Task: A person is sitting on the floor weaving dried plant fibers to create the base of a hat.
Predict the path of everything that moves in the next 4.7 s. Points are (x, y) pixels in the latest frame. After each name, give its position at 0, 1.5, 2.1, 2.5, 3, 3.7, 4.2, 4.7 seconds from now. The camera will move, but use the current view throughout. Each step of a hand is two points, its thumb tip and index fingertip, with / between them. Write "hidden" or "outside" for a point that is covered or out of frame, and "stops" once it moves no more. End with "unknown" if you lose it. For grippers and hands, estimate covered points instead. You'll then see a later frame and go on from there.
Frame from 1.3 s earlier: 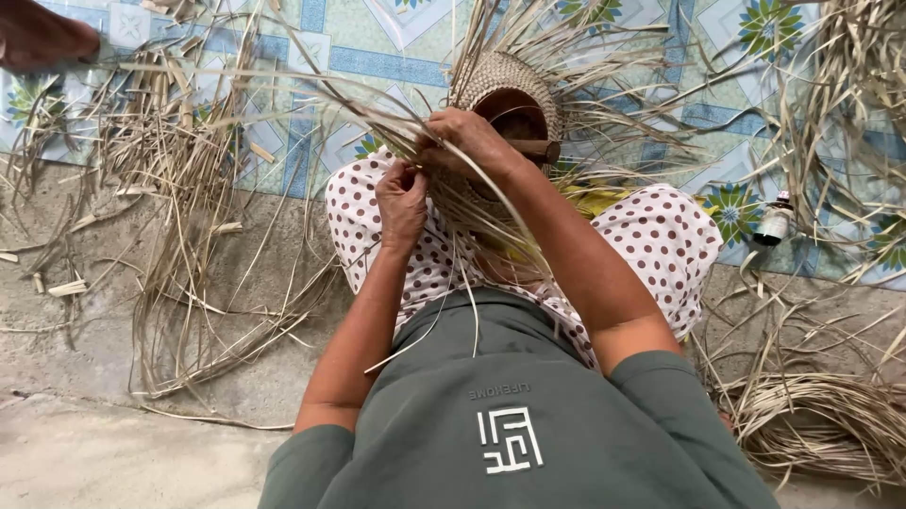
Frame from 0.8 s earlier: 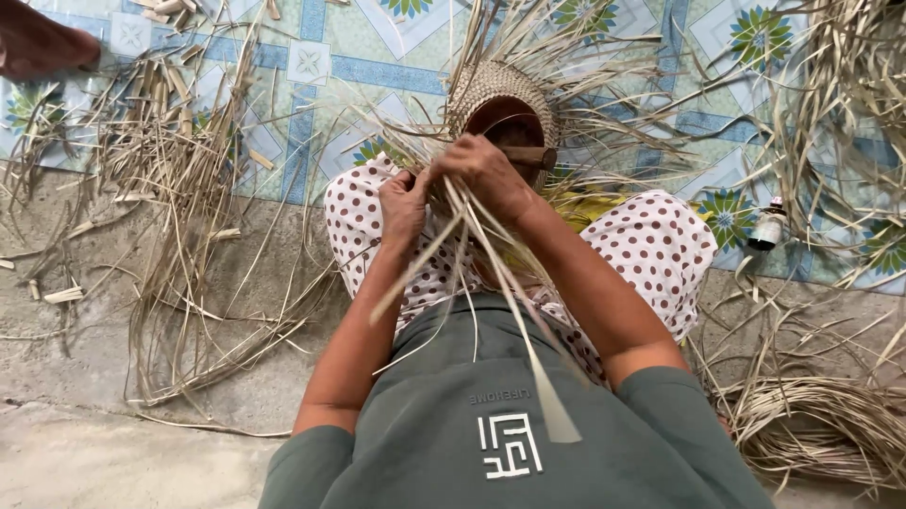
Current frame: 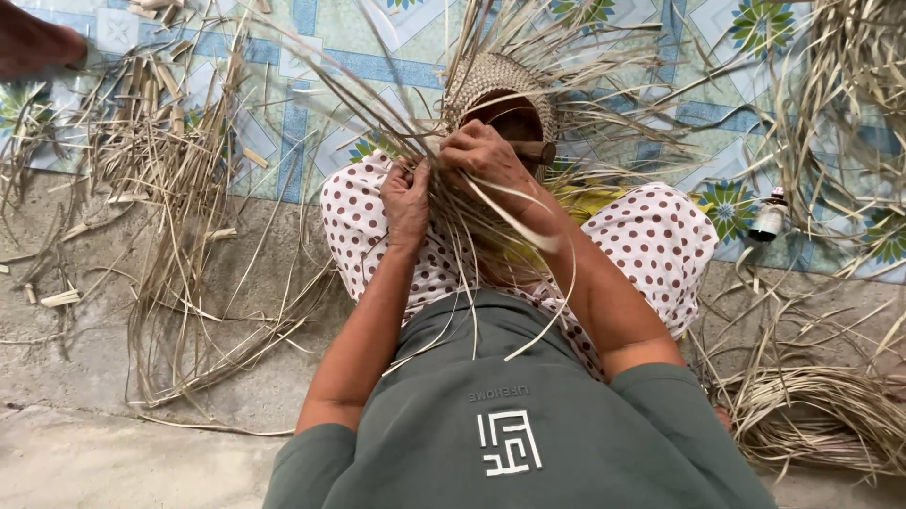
left hand: (427, 160)/(426, 165) (434, 166)/(433, 160) (441, 167)/(446, 179) (433, 163)/(431, 157) (434, 156)/(434, 159) (440, 154)/(440, 150) (433, 152)/(434, 151) (445, 151)/(443, 160)
right hand: (444, 162)/(450, 167) (431, 164)/(432, 159) (409, 137)/(414, 142) (424, 151)/(429, 148) (431, 143)/(440, 138) (436, 145)/(436, 145) (455, 160)/(449, 160) (453, 148)/(453, 148)

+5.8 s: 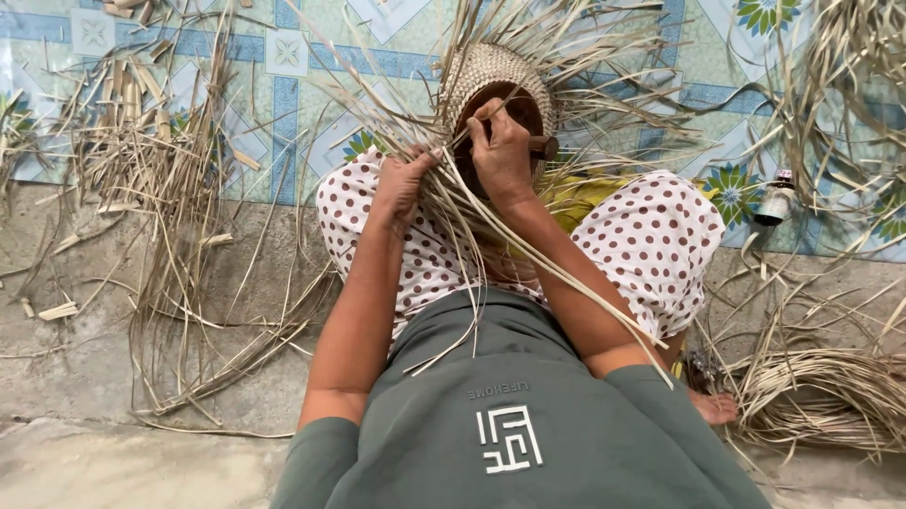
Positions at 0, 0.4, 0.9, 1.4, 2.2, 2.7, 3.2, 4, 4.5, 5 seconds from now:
left hand: (439, 156)/(433, 156) (448, 145)/(441, 159) (458, 152)/(450, 154) (458, 152)/(447, 153) (441, 147)/(436, 156) (442, 145)/(438, 151) (444, 155)/(440, 153) (423, 189)/(419, 192) (358, 260)/(350, 278) (437, 151)/(435, 155)
right hand: (468, 120)/(474, 120) (480, 117)/(480, 123) (481, 120)/(480, 125) (460, 137)/(464, 135) (458, 130)/(456, 129) (440, 123)/(446, 126) (470, 155)/(467, 166) (462, 135)/(464, 136) stops

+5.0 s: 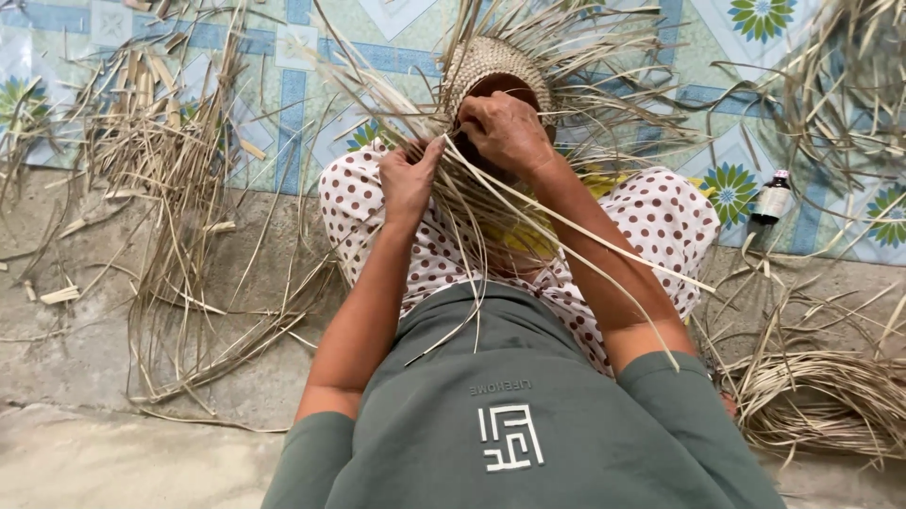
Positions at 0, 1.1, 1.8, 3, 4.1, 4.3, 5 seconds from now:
left hand: (439, 141)/(437, 145) (443, 141)/(441, 143) (444, 144)/(444, 146) (411, 176)/(405, 197) (402, 217)/(403, 217) (389, 228)/(388, 226) (420, 161)/(415, 156)
right hand: (469, 126)/(470, 124) (488, 95)/(485, 92) (466, 121)/(470, 125) (488, 108)/(481, 106) (477, 113)/(477, 119) (519, 62)/(534, 80) (486, 156)/(477, 151)

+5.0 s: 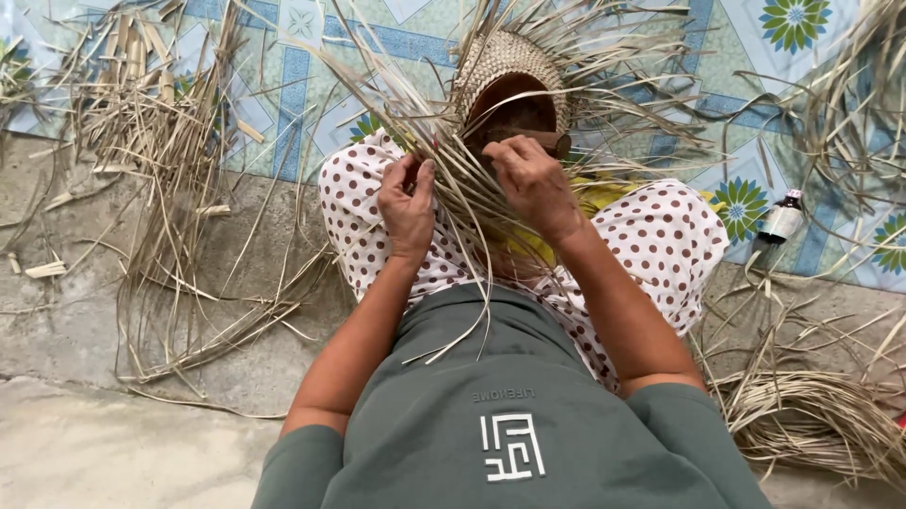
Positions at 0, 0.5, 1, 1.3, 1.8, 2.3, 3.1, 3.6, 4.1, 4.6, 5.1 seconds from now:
left hand: (431, 162)/(425, 155) (445, 146)/(443, 140) (450, 148)/(446, 148) (456, 140)/(449, 149) (457, 145)/(442, 159) (459, 134)/(456, 150) (458, 139)/(450, 146) (459, 135)/(455, 140) stops
right hand: (498, 160)/(490, 154) (451, 141)/(447, 132) (484, 226)/(487, 227) (490, 124)/(491, 110) (477, 118)/(488, 120) (458, 124)/(453, 113) (481, 86)/(491, 95) (474, 129)/(467, 125) (440, 108)/(447, 114) (450, 114)/(451, 118) (486, 167)/(475, 165)

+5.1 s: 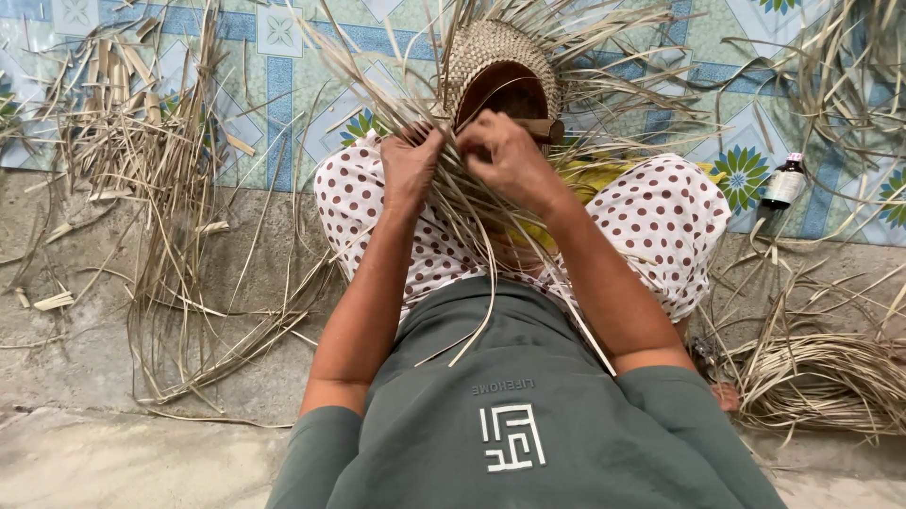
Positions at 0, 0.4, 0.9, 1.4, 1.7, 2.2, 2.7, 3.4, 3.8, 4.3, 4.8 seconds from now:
partly woven straw hat on wooden mold: (500, 89) (499, 91) (508, 93) (518, 95) (522, 100) (508, 103) (504, 104) (503, 105) (516, 108) (512, 99) (498, 98)
left hand: (446, 131)/(441, 132) (446, 131)/(435, 136) (448, 135)/(447, 151) (458, 134)/(444, 144) (473, 131)/(464, 133) (456, 137)/(445, 142) (451, 140)/(448, 139) (450, 138)/(450, 140) (452, 145)/(443, 144) (430, 170)/(427, 170) (418, 168)/(423, 166)
right hand: (474, 161)/(464, 160) (486, 113)/(482, 111) (448, 115)/(443, 114) (487, 98)/(461, 108) (530, 227)/(535, 245) (518, 130)/(538, 127) (506, 123)/(507, 123) (459, 153)/(450, 143) (398, 245)/(388, 249) (393, 243)/(381, 244) (459, 158)/(434, 152)

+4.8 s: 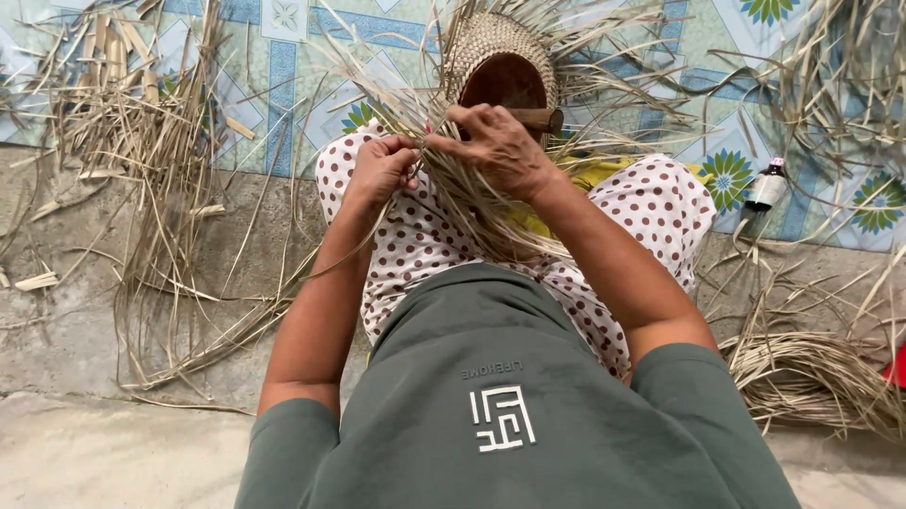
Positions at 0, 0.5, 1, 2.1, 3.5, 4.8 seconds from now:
left hand: (416, 153)/(421, 151) (413, 150)/(417, 151) (416, 137)/(420, 148) (416, 143)/(422, 156) (414, 140)/(411, 132) (429, 127)/(429, 130)
right hand: (458, 144)/(433, 137) (424, 142)/(419, 152) (403, 130)/(404, 127) (397, 106)/(383, 110) (411, 130)/(412, 118) (404, 81)/(409, 103)

